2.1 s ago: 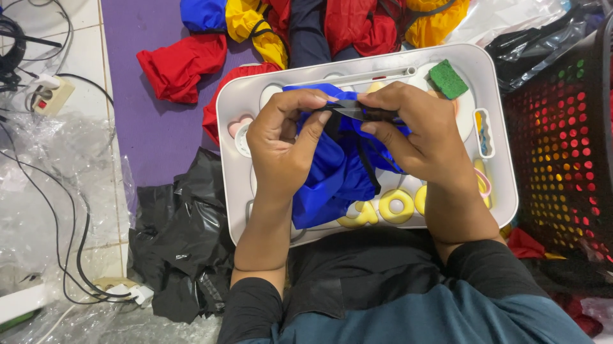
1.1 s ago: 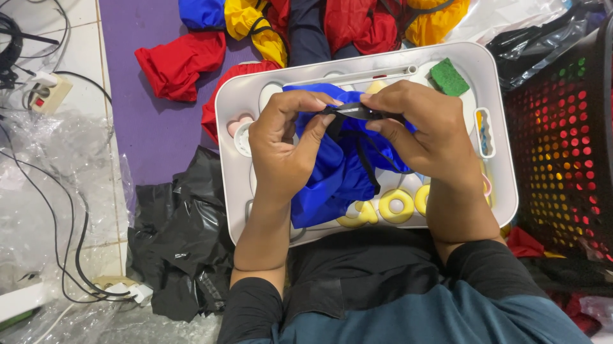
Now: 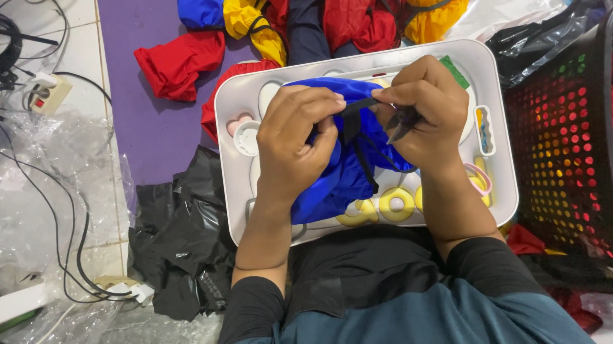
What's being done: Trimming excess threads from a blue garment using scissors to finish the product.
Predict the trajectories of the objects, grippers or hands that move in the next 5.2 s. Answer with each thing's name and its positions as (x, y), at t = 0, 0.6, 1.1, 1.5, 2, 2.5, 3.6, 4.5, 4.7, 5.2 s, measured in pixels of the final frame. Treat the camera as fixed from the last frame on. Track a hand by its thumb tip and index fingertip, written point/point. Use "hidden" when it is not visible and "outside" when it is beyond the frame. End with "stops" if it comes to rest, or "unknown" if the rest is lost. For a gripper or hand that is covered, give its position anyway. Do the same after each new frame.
black thread snips: (404, 124) (398, 104) (390, 109) (395, 105) (390, 130) (374, 109) (359, 117) (413, 94) (413, 116) (412, 111)
left hand: (323, 109)/(342, 107) (337, 119)/(343, 117) (336, 117)/(341, 107) (339, 123)/(341, 133) (346, 134)/(342, 135) (341, 132)/(341, 140) (336, 121)/(337, 130) (332, 122)/(336, 122) (343, 130)/(347, 128) (340, 115)/(333, 132)
right hand: (376, 93)/(380, 96) (367, 112)/(392, 90) (369, 119)/(382, 101) (366, 109)/(388, 108) (362, 114)/(361, 118) (354, 112)/(352, 115) (366, 122)/(359, 103) (401, 111)/(411, 80) (370, 118)/(397, 116) (373, 103)/(374, 107)

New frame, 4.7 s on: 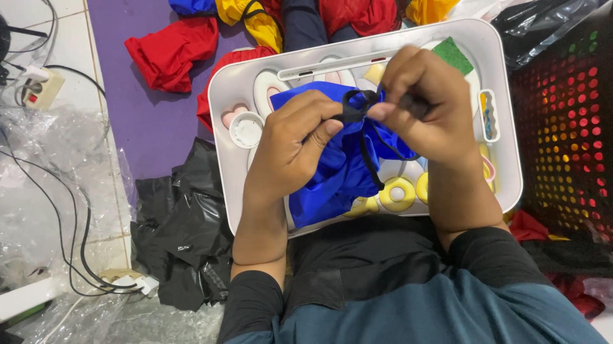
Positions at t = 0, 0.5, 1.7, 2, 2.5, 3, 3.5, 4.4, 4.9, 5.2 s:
blue garment with black trim: (343, 155) (342, 151) (336, 142) (336, 136) (344, 103) (352, 102) (355, 109) (349, 115) (340, 127) (340, 124)
black thread snips: (414, 103) (412, 97) (401, 105) (397, 128) (406, 148) (433, 134) (465, 105) (419, 101) (411, 86) (412, 70)
left hand: (339, 121)/(344, 118) (336, 104)/(329, 122) (319, 107)/(312, 119) (322, 105)/(316, 103) (273, 80)/(260, 117) (293, 81)/(276, 91) (259, 87)/(254, 89) (324, 100)/(282, 41) (326, 106)/(322, 115) (306, 109)/(296, 123)
right hand: (368, 107)/(397, 104) (372, 91)/(373, 95) (359, 105)/(361, 107) (368, 96)/(371, 85) (397, 104)/(408, 101) (431, 86)/(447, 83) (471, 60)/(468, 47) (395, 66)/(397, 67) (368, 92)/(375, 96) (371, 87)/(375, 89)

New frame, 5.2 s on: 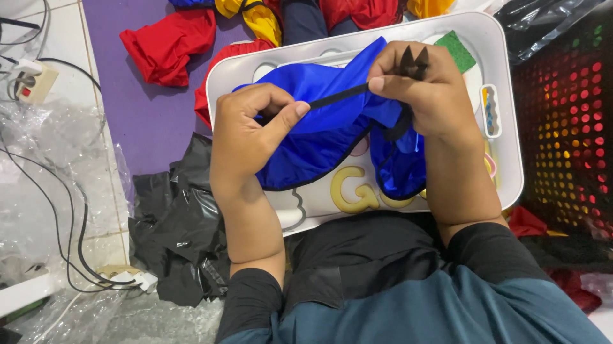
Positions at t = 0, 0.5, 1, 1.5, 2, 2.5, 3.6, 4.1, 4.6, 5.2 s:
blue garment with black trim: (340, 119) (341, 114) (342, 113) (352, 104) (351, 110) (351, 109) (343, 121) (358, 106) (361, 103) (357, 107)
black thread snips: (414, 65) (412, 74) (417, 114) (433, 92) (444, 87) (466, 30) (373, 109) (432, 107) (453, 88) (471, 26)
left hand: (306, 105)/(295, 119) (290, 91)/(301, 87) (297, 80)/(302, 84) (268, 81)/(274, 90) (293, 89)/(300, 80) (259, 84)/(264, 114) (335, 106)/(335, 97) (256, 95)/(270, 115) (259, 89)/(270, 86) (271, 84)/(267, 117)
right hand: (372, 82)/(376, 84) (374, 63)/(379, 67) (361, 120)/(380, 90) (438, 44)/(441, 55) (443, 30)/(419, 32) (428, 17)/(429, 29) (346, 91)/(339, 79) (427, 41)/(430, 58) (434, 42)/(424, 41) (429, 22)/(428, 28)

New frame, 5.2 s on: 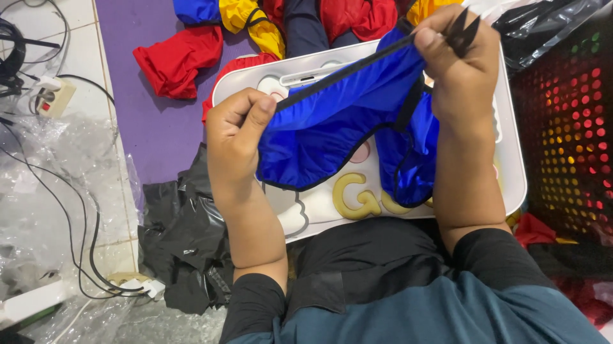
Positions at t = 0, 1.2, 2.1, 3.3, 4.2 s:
blue garment with black trim: (352, 115) (343, 123) (350, 110) (319, 107) (337, 112)
black thread snips: (461, 35) (363, 122) (427, 85) (373, 100) (397, 98)
left hand: (269, 94)/(266, 125) (318, 101)/(333, 98) (267, 85)/(268, 91) (210, 101)/(216, 91) (288, 98)/(293, 94)
right hand: (420, 33)/(420, 38) (343, 94)/(344, 89) (422, 35)/(401, 40) (367, 102)/(370, 98) (348, 90)/(362, 87)

